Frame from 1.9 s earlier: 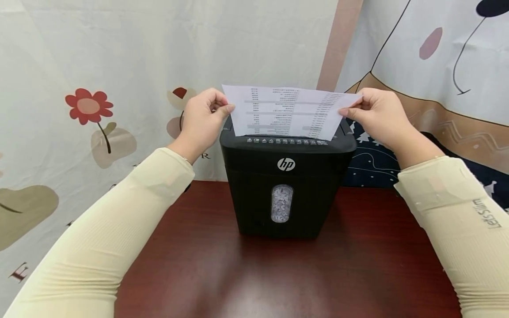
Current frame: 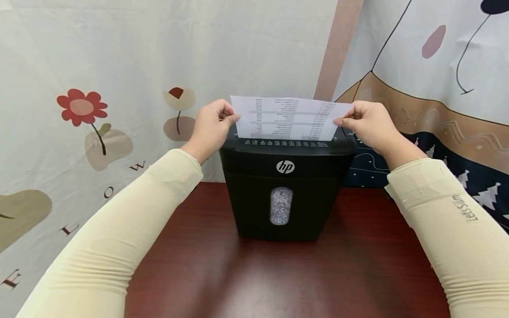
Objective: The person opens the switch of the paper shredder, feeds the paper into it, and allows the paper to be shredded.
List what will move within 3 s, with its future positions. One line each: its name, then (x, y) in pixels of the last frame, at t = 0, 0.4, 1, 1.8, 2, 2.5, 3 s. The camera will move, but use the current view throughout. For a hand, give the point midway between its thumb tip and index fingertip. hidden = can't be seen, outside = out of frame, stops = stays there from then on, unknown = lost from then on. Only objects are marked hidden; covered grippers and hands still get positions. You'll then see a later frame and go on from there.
white printed paper sheet: (289, 119) (287, 122) (286, 123) (286, 119) (285, 118) (284, 117) (283, 129)
right hand: (332, 121) (330, 125) (329, 126) (328, 124) (327, 124) (325, 125) (322, 128)

